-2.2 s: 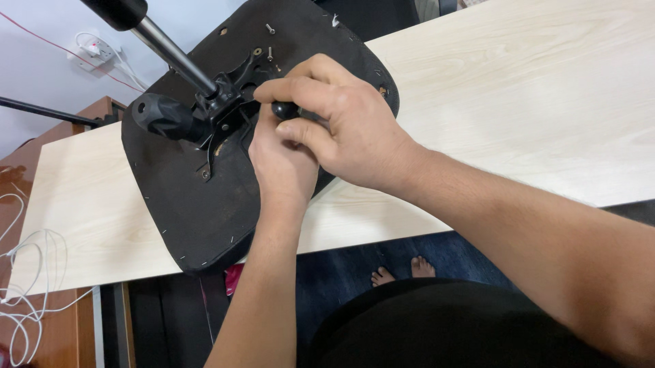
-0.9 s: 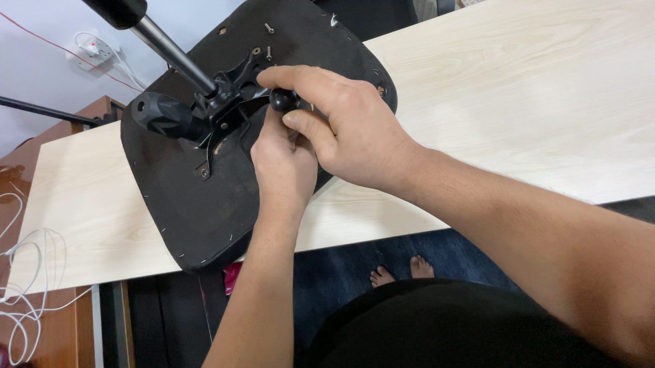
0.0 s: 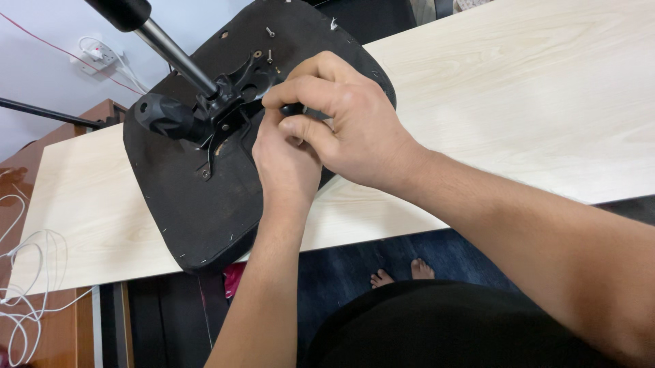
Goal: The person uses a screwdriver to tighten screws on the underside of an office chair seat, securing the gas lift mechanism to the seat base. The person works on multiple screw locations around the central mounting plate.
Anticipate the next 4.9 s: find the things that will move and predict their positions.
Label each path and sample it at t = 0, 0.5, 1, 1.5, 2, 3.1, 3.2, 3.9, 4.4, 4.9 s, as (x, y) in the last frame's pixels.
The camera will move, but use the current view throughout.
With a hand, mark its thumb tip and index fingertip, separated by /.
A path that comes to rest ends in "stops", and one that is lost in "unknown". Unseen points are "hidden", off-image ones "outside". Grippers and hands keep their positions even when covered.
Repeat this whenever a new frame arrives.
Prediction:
left hand: (317, 120)/(298, 105) (310, 129)/(295, 118) (311, 128)/(289, 107) (314, 123)/(294, 108) (316, 121)/(299, 110) (317, 118)/(298, 105) (315, 119)/(298, 106) (316, 119)/(289, 100) (320, 119)/(294, 99) (321, 126)/(303, 108)
right hand: (290, 119)/(271, 100) (282, 121)/(269, 106) (279, 130)/(266, 109) (285, 123)/(264, 101) (289, 120)/(267, 98) (286, 121)/(258, 103) (287, 120)/(259, 98) (275, 129)/(258, 97) (280, 127)/(262, 99) (279, 133)/(267, 99)

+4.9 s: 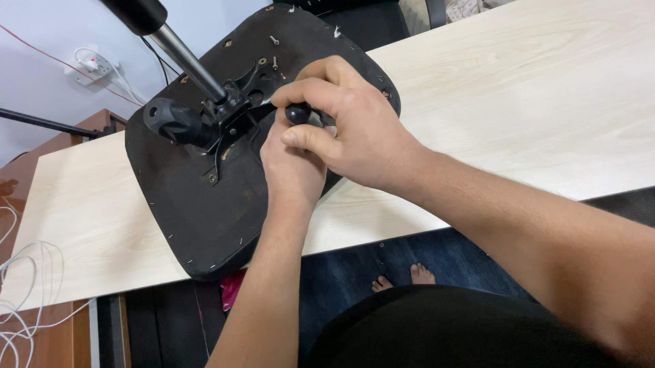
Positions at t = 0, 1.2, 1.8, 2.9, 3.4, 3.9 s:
black-handled screwdriver: (300, 114) (303, 115) (300, 114) (292, 143) (308, 129) (304, 118)
left hand: (326, 127)/(309, 110) (325, 123)/(305, 104) (322, 127)/(310, 116) (333, 134)/(303, 139) (323, 137)/(313, 124) (317, 130)/(304, 118)

